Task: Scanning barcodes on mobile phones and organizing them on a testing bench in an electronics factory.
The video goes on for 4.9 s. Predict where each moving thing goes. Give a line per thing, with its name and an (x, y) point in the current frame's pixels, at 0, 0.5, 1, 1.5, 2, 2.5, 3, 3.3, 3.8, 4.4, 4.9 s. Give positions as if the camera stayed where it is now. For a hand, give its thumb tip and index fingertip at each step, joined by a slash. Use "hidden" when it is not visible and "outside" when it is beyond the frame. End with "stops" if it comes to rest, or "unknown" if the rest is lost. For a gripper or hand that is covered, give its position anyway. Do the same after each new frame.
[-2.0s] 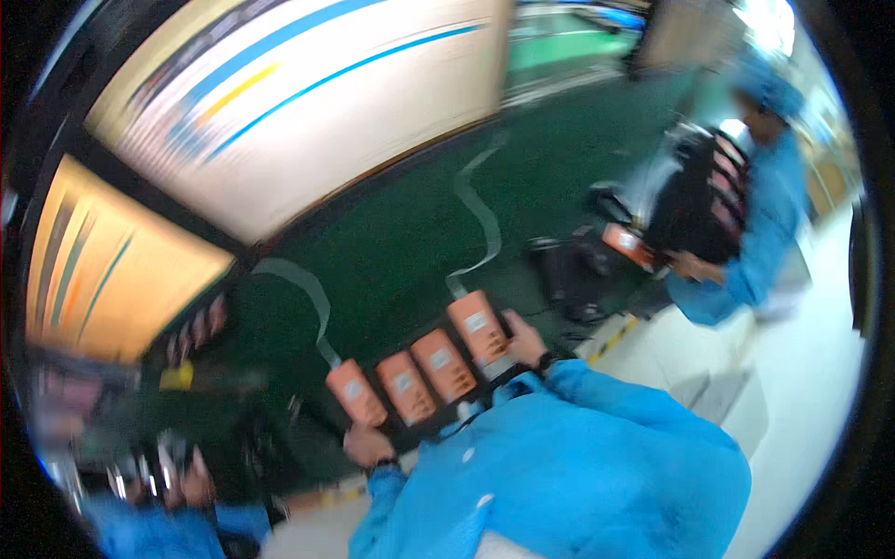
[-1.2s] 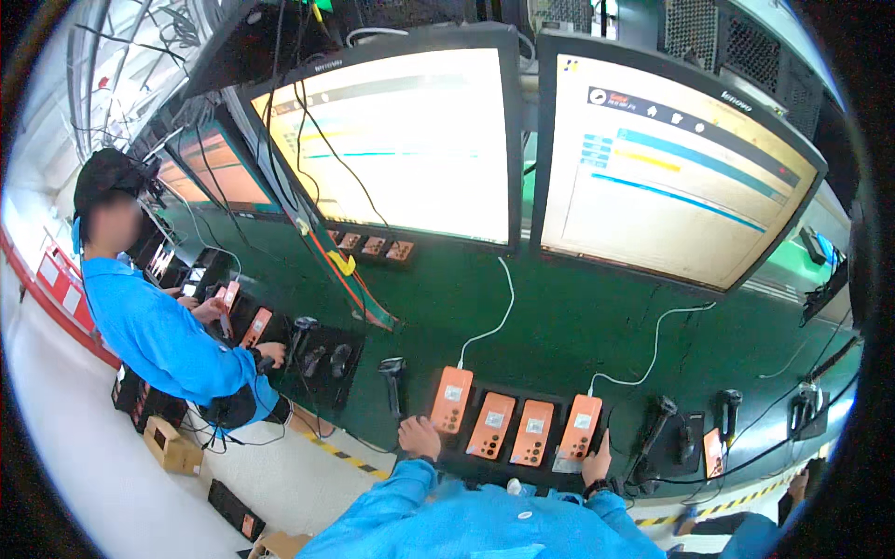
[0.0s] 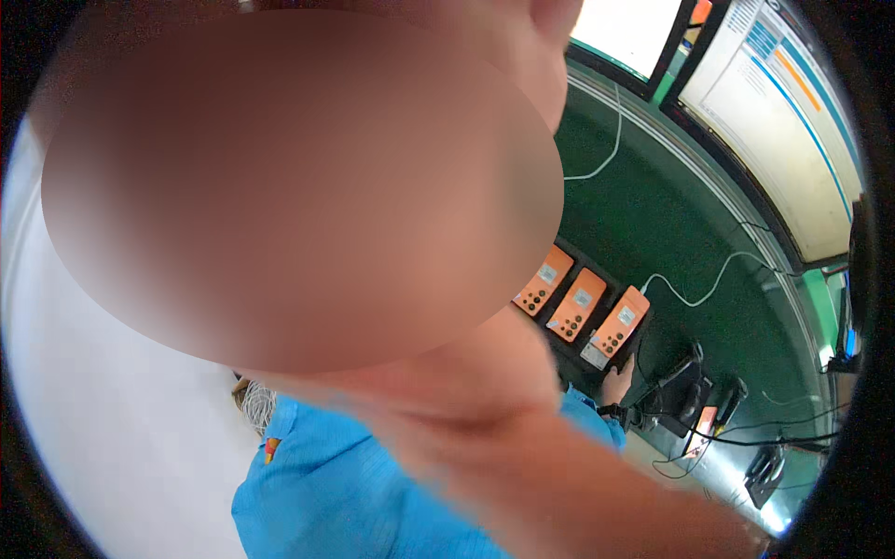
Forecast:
left hand: (514, 401)/(419, 259) (608, 317)/(618, 221) (650, 341)/(703, 301) (654, 310)/(685, 305) (494, 310)/(497, 305) (493, 301)/(495, 301) (502, 304)/(504, 301) stops

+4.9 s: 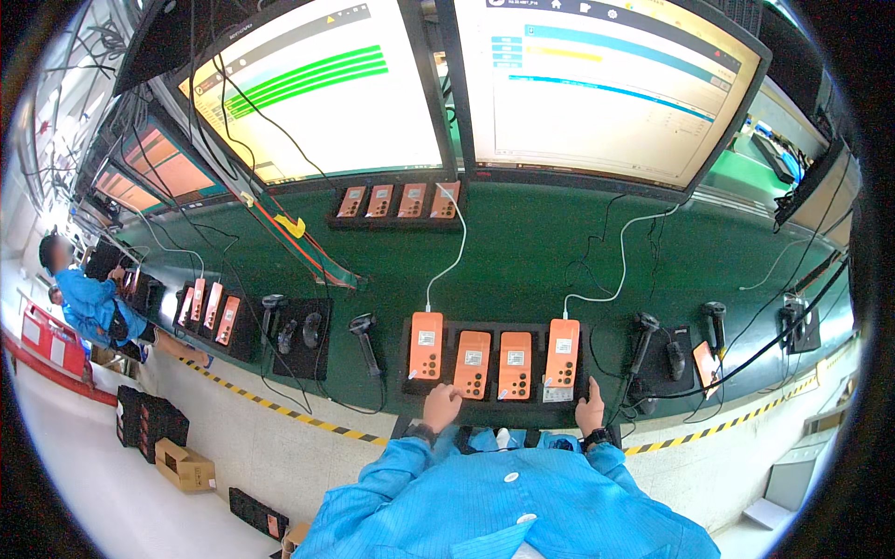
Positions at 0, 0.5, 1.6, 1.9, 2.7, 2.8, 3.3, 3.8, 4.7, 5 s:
black barcode scanner: (364, 338) (364, 338) (370, 337) (369, 332) (442, 370) (447, 372) (460, 366) (460, 369) (462, 366) (442, 351)
orange phone with white label: (425, 345) (425, 345) (424, 362) (425, 365) (426, 357) stops
white USB cable: (461, 246) (461, 246) (468, 262) (462, 254) (493, 255) (489, 255) (488, 255) (488, 255) (489, 250) (491, 247)
left hand: (459, 395)/(459, 394) (458, 395)/(459, 394) (390, 361)/(375, 355) (383, 355)/(375, 345) (453, 395)/(446, 390) (460, 395)/(450, 388) (473, 383)/(466, 395) (474, 384)/(465, 397) (474, 381)/(467, 395) (454, 367)/(450, 377)
right hand: (583, 401)/(592, 378) (578, 394)/(590, 371) (429, 335)/(434, 336) (428, 324)/(436, 322) (475, 358)/(487, 334) (474, 359)/(486, 335) (470, 359)/(483, 335) (474, 357)/(485, 333) (471, 357)/(486, 333) (486, 341)/(489, 330)

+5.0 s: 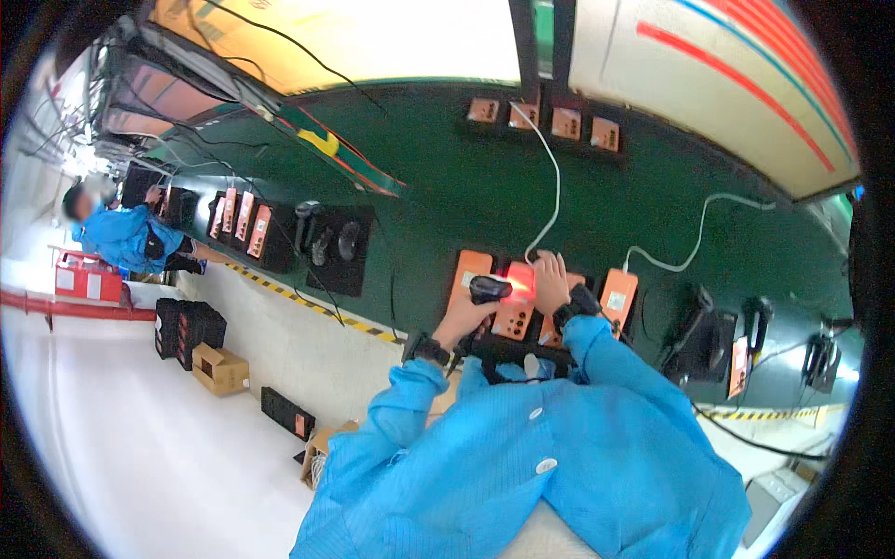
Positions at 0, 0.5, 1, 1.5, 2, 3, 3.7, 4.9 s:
black barcode scanner: (487, 292) (499, 310) (435, 269) (429, 266) (462, 313) (414, 259) (426, 261) (426, 272)
white USB cable: (558, 182) (558, 178) (571, 190) (581, 192) (563, 186) (541, 159) stops
black computer mouse: (675, 370) (675, 370) (675, 370) (675, 370) (675, 370) (675, 370) (671, 362) (689, 346)
left hand: (497, 304)/(491, 314) (509, 324)/(501, 333) (449, 277)/(432, 274) (439, 275)/(422, 271) (471, 327)/(465, 326) (436, 275)/(430, 276) (438, 290)/(426, 269) (448, 311)/(435, 296)
right hand: (534, 274)/(539, 263) (531, 278)/(537, 262) (522, 298)/(536, 281) (513, 302)/(532, 293) (527, 293)/(540, 271) (542, 342)/(543, 325) (664, 375)/(685, 356) (683, 358)/(696, 340)

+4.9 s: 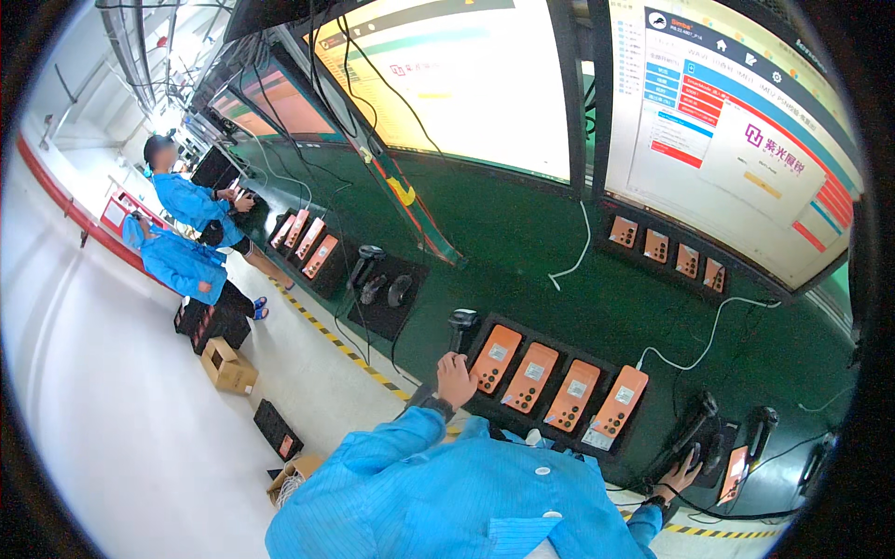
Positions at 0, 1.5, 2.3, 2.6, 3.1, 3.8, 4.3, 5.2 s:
black barcode scanner: (461, 334) (460, 334) (458, 331) (462, 328) (500, 381) (513, 377) (470, 320) (463, 324)
orange phone with white label: (530, 376) (530, 376) (530, 376) (530, 376) (530, 376) (530, 376) (530, 376) (548, 388)
white USB cable: (585, 249) (585, 249) (585, 249) (585, 249) (585, 249) (585, 249) (592, 254) (639, 293)
left hand: (471, 374)/(463, 358) (472, 376)/(463, 360) (464, 353)/(450, 340) (465, 344)/(460, 341) (501, 400)/(496, 398) (512, 397)/(502, 401) (475, 338)/(453, 323) (549, 382)/(552, 372)
right hand: (680, 468)/(696, 450) (676, 472)/(691, 455) (679, 477)/(697, 464) (586, 505)/(589, 508) (545, 374)/(562, 343) (544, 372)/(562, 343) (550, 297)/(556, 285) (573, 361)/(571, 357)

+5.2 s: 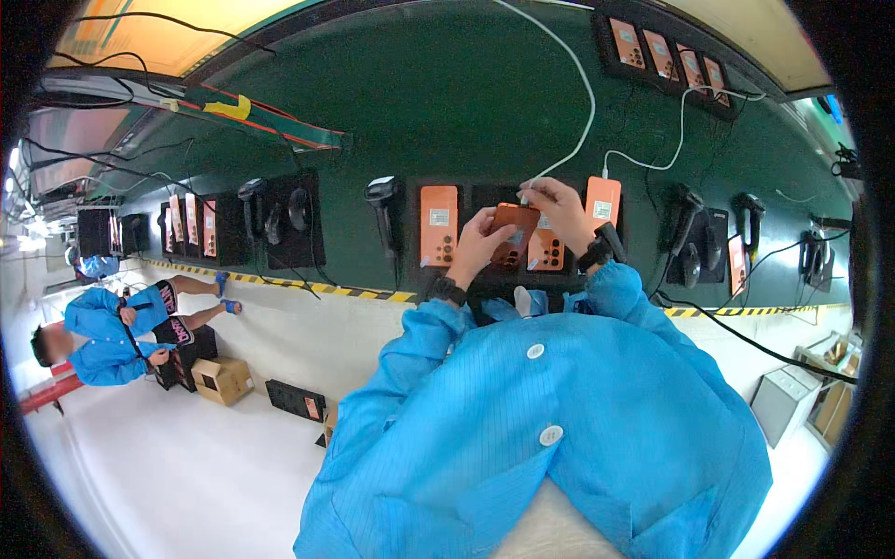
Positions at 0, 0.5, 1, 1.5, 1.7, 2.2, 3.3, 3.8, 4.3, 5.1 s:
black barcode scanner: (685, 217) (685, 217) (685, 217) (685, 217) (681, 209) (646, 247) (643, 209) (649, 216) stops
orange phone with white label: (512, 232) (505, 238) (501, 215) stops
orange phone with white label: (603, 207) (603, 207) (600, 222) (596, 238) (596, 238) (596, 238) (586, 239) (602, 243) (608, 258) (597, 228)
white USB cable: (589, 98) (580, 106) (524, 88) stops
white USB cable: (681, 133) (681, 133) (682, 135) (682, 150) (717, 155) (717, 188) (697, 159) (702, 170) (696, 175) (685, 123)
left hand: (512, 227)/(508, 214) (504, 230)/(501, 219) (496, 195)/(484, 177) (581, 210)/(578, 180) (600, 226)/(592, 182) (597, 230)/(592, 184) (583, 251)/(568, 231) (600, 243)/(605, 228) (610, 255)/(612, 244) (590, 193)/(582, 175)
right hand: (529, 196)/(524, 190) (516, 206)/(513, 200) (607, 173)/(615, 171) (620, 174)/(619, 178) (670, 206)/(683, 216) (639, 274)/(652, 266) (633, 228)/(647, 225) (649, 236)/(647, 227) (631, 237)/(625, 234) (585, 321)/(586, 312)

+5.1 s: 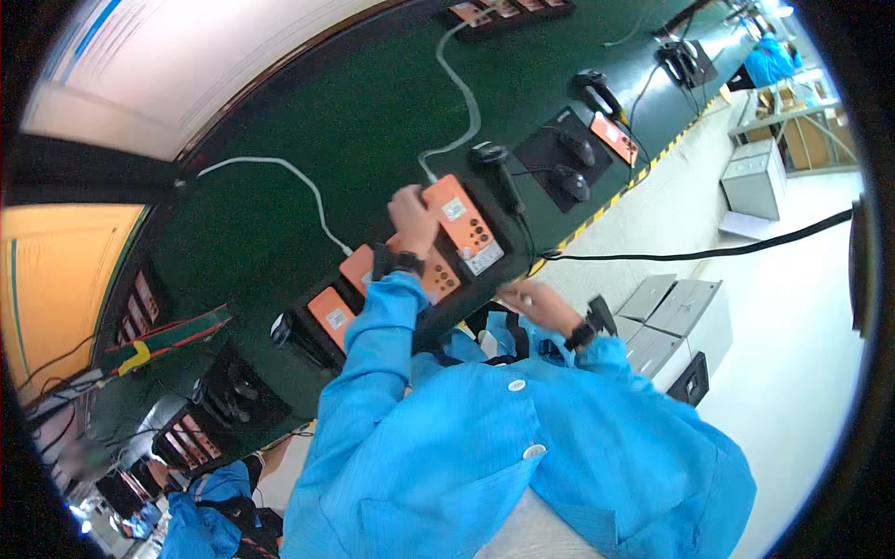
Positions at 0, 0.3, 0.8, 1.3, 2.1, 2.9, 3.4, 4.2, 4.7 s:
black tray of orange phones: (509, 11) (509, 11) (509, 11) (509, 11) (508, 13) (652, 74) (651, 89) stops
orange phone with white label: outside outside outside outside (516, 9) (661, 71) (642, 95) (626, 84) (626, 90)
left hand: (435, 197)/(418, 187) (422, 241)/(413, 233) (463, 310)/(455, 315) (582, 238)/(574, 243) (671, 199)/(666, 206) (635, 102)/(615, 100) (646, 152)/(642, 167) (654, 77)/(633, 58) (654, 81)/(643, 65)
right hand: (507, 303)/(504, 294) (585, 307)/(580, 303) (642, 217)/(633, 213) (650, 127)/(648, 129) (567, 18)/(558, 15) (702, 94)/(690, 88) (673, 79)/(672, 70) (681, 89)/(679, 92) (665, 68)/(664, 71)

